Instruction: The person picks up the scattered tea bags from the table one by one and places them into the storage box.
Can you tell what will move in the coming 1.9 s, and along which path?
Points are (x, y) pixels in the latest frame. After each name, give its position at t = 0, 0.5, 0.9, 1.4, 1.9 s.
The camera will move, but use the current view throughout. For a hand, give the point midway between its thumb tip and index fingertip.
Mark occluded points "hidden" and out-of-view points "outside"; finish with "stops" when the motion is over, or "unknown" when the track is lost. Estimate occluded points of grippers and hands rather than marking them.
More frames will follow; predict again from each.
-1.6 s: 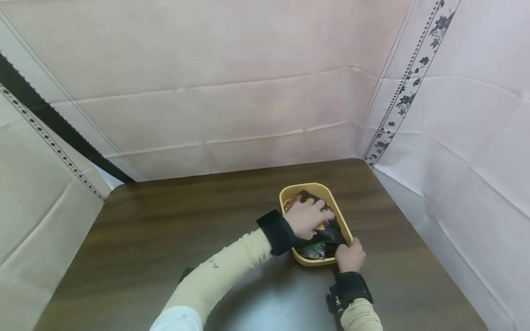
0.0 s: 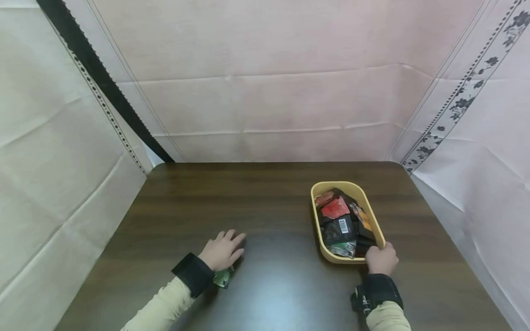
left hand: (244, 243) (233, 269) (224, 266) (288, 226) unknown

